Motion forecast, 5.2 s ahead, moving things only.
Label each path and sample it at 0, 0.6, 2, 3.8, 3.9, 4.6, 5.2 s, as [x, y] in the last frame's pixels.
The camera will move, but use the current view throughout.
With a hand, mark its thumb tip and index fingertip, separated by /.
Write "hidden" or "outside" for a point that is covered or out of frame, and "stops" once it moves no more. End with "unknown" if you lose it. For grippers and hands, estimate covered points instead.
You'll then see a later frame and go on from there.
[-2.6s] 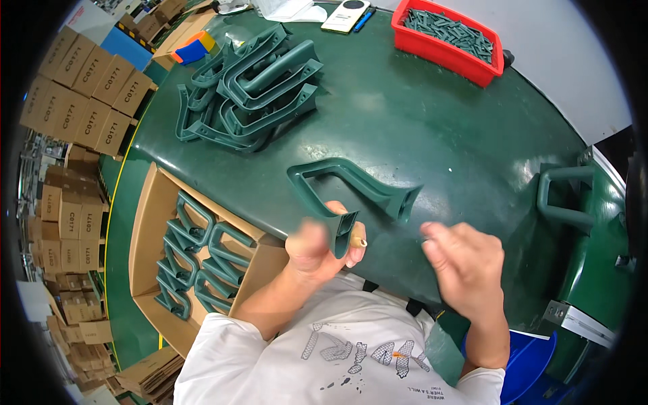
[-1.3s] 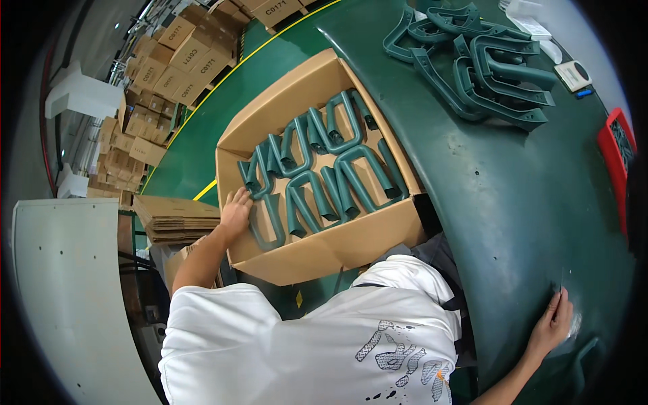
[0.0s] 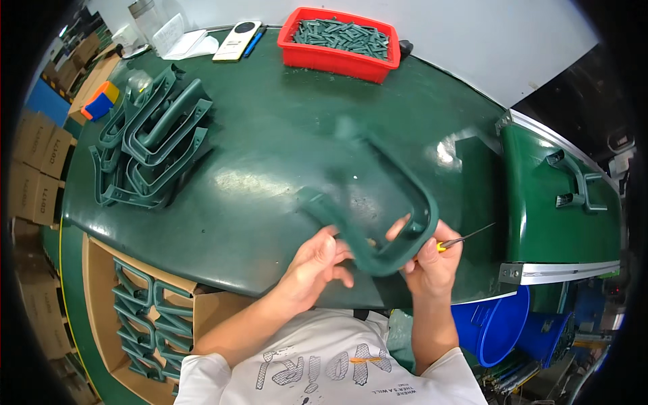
green U-shaped plastic handle: [407, 248] [343, 236] [269, 222] [203, 203] [204, 205] [198, 199] [165, 203]
yellow-handled trimming tool: [448, 244] [389, 227] [352, 272] [369, 255] [369, 256] [364, 255] [343, 277]
left hand: [326, 231]/[347, 225] [268, 196]/[275, 194] [236, 198]/[226, 192] [304, 266]/[294, 241] [304, 266]/[293, 241] [300, 274]/[289, 245] [285, 287]/[270, 249]
right hand: [426, 243]/[400, 223] [360, 222]/[360, 196] [332, 262]/[331, 273] [333, 259]/[344, 248] [333, 259]/[345, 248] [328, 256]/[339, 249] [326, 279]/[331, 274]

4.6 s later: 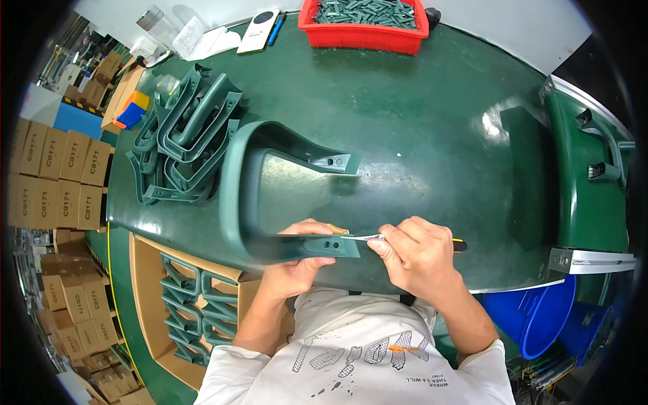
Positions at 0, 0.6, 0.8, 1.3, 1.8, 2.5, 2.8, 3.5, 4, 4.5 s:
green U-shaped plastic handle: [234, 190] [201, 197] [204, 196] [208, 196] [216, 196] [221, 184] [223, 193] [232, 205] stops
yellow-handled trimming tool: [410, 240] [387, 264] [386, 265] [380, 250] [382, 263] [381, 274] [422, 211] [423, 200] [425, 244] [424, 244]
left hand: [342, 261]/[331, 231] [327, 276]/[311, 237] [328, 275]/[313, 236] [330, 274]/[315, 237] [334, 289]/[325, 247] [334, 275]/[320, 233] [342, 299]/[331, 253] [340, 315]/[335, 272] [333, 315]/[329, 276] [331, 314]/[330, 276]
right hand: [373, 242]/[384, 233] [369, 267]/[375, 261] [368, 268]/[374, 262] [363, 253]/[370, 249] [374, 257]/[375, 272] [373, 280]/[368, 274] [403, 204]/[407, 195] [410, 191]/[416, 183] [415, 206]/[404, 233] [411, 207]/[403, 234]

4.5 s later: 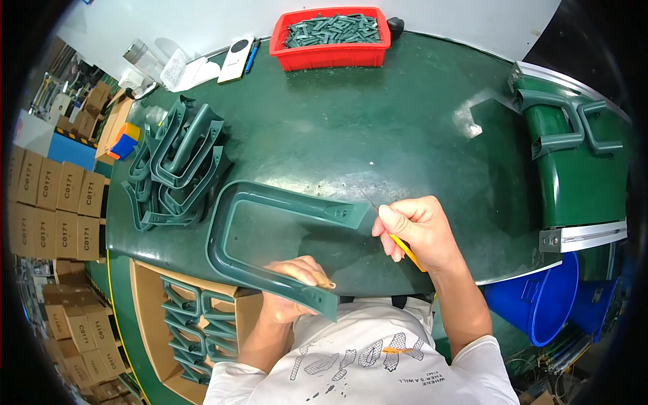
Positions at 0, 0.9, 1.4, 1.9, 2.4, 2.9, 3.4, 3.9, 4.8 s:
green U-shaped plastic handle: [221, 223] [228, 201] [174, 269] [199, 378] [212, 367] [217, 368] stops
yellow-handled trimming tool: [399, 242] [372, 242] [411, 152] [404, 153] [408, 159] [409, 163] [402, 155] stops
left hand: [317, 317]/[313, 281] [320, 260]/[312, 239] [246, 311]/[228, 304] [230, 376]/[233, 382] [245, 374]/[249, 379] [208, 402]/[219, 404] [219, 391]/[211, 393] outside outside
right hand: [381, 209]/[379, 236] [362, 248]/[367, 233] [407, 154]/[409, 151] [402, 156]/[404, 147] [401, 160]/[404, 152] [396, 165]/[398, 152] [394, 161]/[401, 150] stops

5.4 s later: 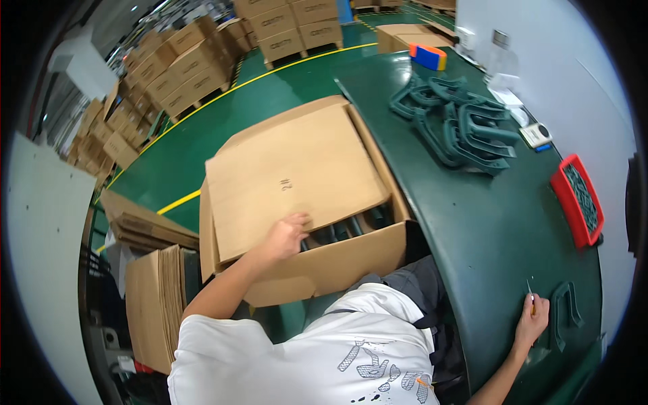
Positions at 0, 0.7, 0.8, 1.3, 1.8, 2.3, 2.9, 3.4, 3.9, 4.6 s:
green U-shaped plastic handle: [562, 289] [562, 289] [562, 289] [550, 297] [506, 278] [521, 278] [523, 267] [513, 283] [495, 296] [503, 207]
yellow-handled trimming tool: [533, 304] [524, 302] [524, 305] [536, 324] [533, 317] [527, 297] [505, 309] [589, 269] [501, 310] [508, 317]
flat cardboard divider sheet: [292, 180] [310, 182] [311, 181] [313, 189] stops
left hand: [301, 235]/[302, 232] [334, 226]/[333, 206] [340, 218]/[340, 201] [487, 213]/[492, 211] [533, 228]/[521, 240] [524, 216]/[519, 228] [509, 261]/[515, 247] [517, 220]/[514, 226] [502, 262]/[523, 241] [490, 282]/[502, 267]
right hand: [532, 297]/[534, 297] [524, 307]/[530, 302] [522, 309]/[528, 304] [534, 322]/[546, 315] [528, 296]/[540, 287] [529, 278]/[534, 276] [512, 283]/[506, 288] [588, 245]/[593, 243] [505, 283]/[496, 276] [495, 297]/[503, 299]

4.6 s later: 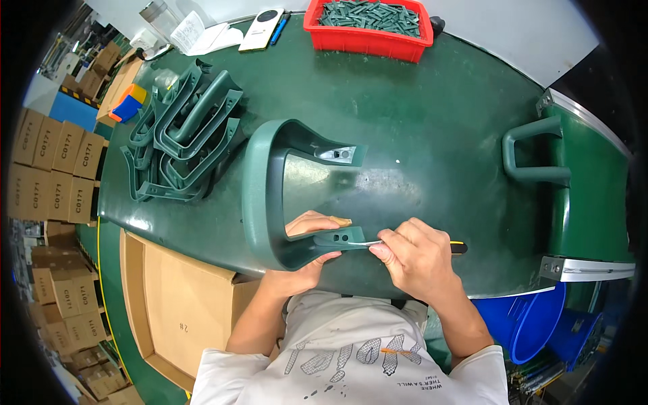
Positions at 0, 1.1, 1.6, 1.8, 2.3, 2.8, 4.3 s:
green U-shaped plastic handle: [258, 192] [261, 196] [207, 204] [208, 199] [211, 198] [234, 218] [239, 192]
yellow-handled trimming tool: [413, 245] [410, 247] [390, 255] [385, 263] [386, 262] [394, 237] [416, 208]
left hand: [346, 251]/[339, 228] [346, 257]/[337, 234] [328, 257]/[319, 228] [328, 263]/[319, 233] [331, 264]/[322, 234] [348, 285]/[344, 259] [341, 285]/[337, 252]
right hand: [374, 248]/[385, 238] [372, 250]/[384, 240] [377, 256]/[383, 249] [370, 265]/[377, 258] [370, 263]/[378, 259] [368, 236]/[376, 234] [404, 206]/[404, 195]

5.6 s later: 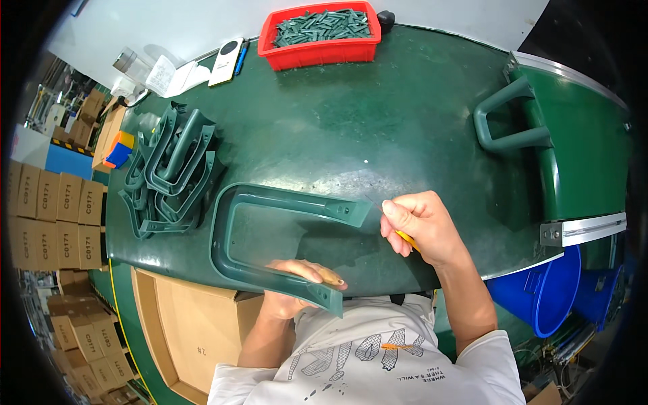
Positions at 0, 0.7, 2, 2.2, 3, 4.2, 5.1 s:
green U-shaped plastic handle: [220, 228] [224, 225] [162, 246] [176, 249] [135, 306] [143, 295] [143, 295]
green U-shaped plastic handle: [482, 128] [482, 128] [482, 128] [482, 128] [482, 128] [437, 149] [355, 245]
yellow-handled trimming tool: [403, 236] [402, 236] [403, 219] [366, 221] [398, 220] [475, 175] [403, 220]
left hand: [318, 306]/[320, 279] [319, 298]/[319, 271] [242, 294]/[258, 263] [224, 306]/[242, 273] [172, 306]/[178, 315] [280, 222]/[292, 222] [296, 209]/[284, 198]
right hand: [385, 203]/[388, 235] [386, 205]/[388, 237] [391, 207]/[388, 204] [363, 224]/[359, 213] [380, 199]/[378, 195] [455, 167]/[458, 168] [369, 221]/[372, 192]

